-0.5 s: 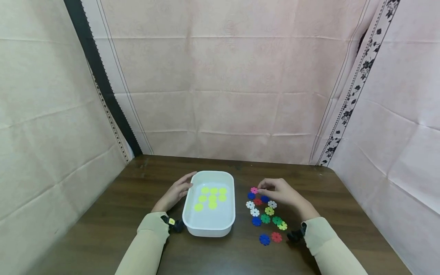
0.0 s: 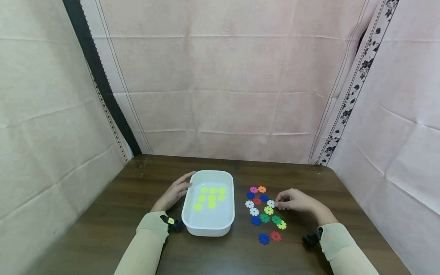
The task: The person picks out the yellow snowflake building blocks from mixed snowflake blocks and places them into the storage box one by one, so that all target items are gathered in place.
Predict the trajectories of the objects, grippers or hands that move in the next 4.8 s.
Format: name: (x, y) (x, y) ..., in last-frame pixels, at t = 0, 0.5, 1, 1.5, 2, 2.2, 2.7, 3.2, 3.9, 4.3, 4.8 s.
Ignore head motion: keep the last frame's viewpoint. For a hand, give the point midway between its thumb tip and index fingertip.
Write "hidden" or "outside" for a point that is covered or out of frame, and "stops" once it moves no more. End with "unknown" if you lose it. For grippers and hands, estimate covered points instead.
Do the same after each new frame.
yellow snowflake block: (269, 210) (269, 210) (269, 210) (268, 210) (268, 210) (268, 209) (269, 209) (270, 209) (272, 209) (273, 207) (267, 200)
right hand: (275, 205) (275, 206) (271, 207) (271, 207) (270, 208) (270, 208) (271, 208) (272, 208) (271, 208) (272, 205) (266, 198)

